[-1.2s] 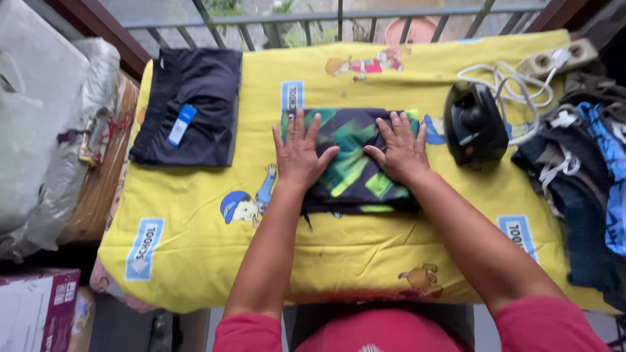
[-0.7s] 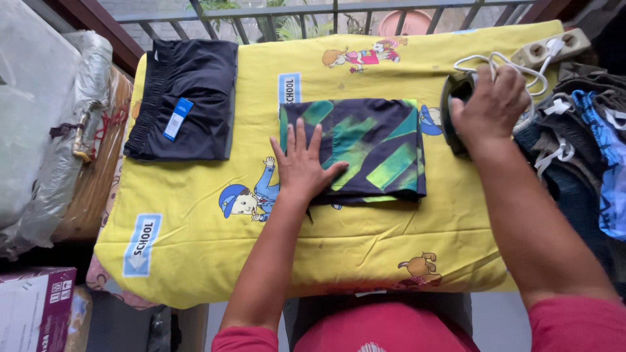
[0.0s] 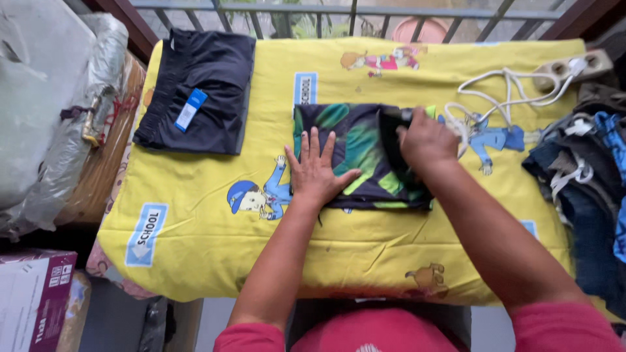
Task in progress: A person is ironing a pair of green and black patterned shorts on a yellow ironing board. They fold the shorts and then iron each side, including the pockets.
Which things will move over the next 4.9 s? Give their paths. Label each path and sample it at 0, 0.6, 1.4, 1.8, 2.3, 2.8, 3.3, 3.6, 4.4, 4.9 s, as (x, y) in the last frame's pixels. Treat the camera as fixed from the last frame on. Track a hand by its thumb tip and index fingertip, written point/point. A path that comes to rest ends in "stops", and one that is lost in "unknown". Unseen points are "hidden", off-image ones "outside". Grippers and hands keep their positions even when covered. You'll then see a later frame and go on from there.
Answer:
green and black patterned shorts: (362, 156) (362, 156) (362, 156) (362, 156) (362, 156) (362, 156) (362, 156) (362, 156) (367, 154) (345, 153)
black clothes iron: (403, 147) (407, 137) (316, 156) (358, 173) (440, 140) (411, 175) (471, 119) (497, 107) (495, 131) (495, 131)
left hand: (359, 173)/(333, 134) (351, 165)/(321, 128) (234, 163)/(232, 141) (303, 158)/(276, 141) (315, 167)/(299, 165) (305, 168)/(297, 158) (305, 170)/(300, 161) (303, 169)/(295, 156) (303, 174)/(304, 164) (268, 145)/(277, 149)
right hand: (399, 132)/(418, 121) (397, 117)/(416, 107) (299, 147)/(308, 133) (354, 171)/(363, 156) (437, 119)/(458, 117) (404, 156)/(424, 150) (470, 92)/(494, 96) (509, 114)/(520, 112) (444, 197)/(410, 184) (383, 91)/(385, 90)

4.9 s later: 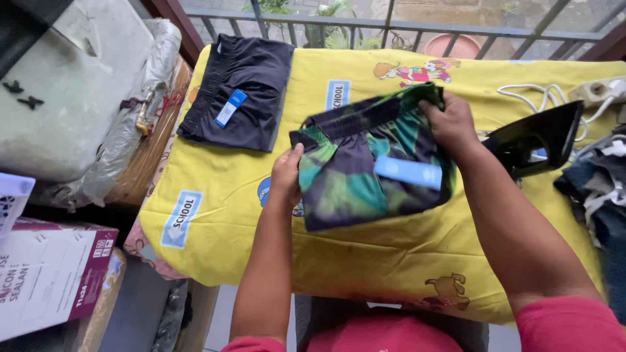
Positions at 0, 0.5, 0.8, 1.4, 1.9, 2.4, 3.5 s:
green and black patterned shorts: (374, 158) (371, 163) (356, 164) (283, 108) (260, 99) (247, 90) (249, 91)
left hand: (302, 145)/(310, 150) (309, 154)/(305, 155) (294, 156)/(295, 157) (230, 129)/(228, 127) (217, 119)/(191, 118) (229, 113)/(196, 98) (260, 121)/(220, 109)
right hand: (417, 101)/(419, 100) (391, 113)/(396, 109) (380, 106)/(380, 102) (282, 42)/(280, 36) (240, 40)/(240, 29) (220, 45)/(226, 19) (245, 75)/(258, 55)

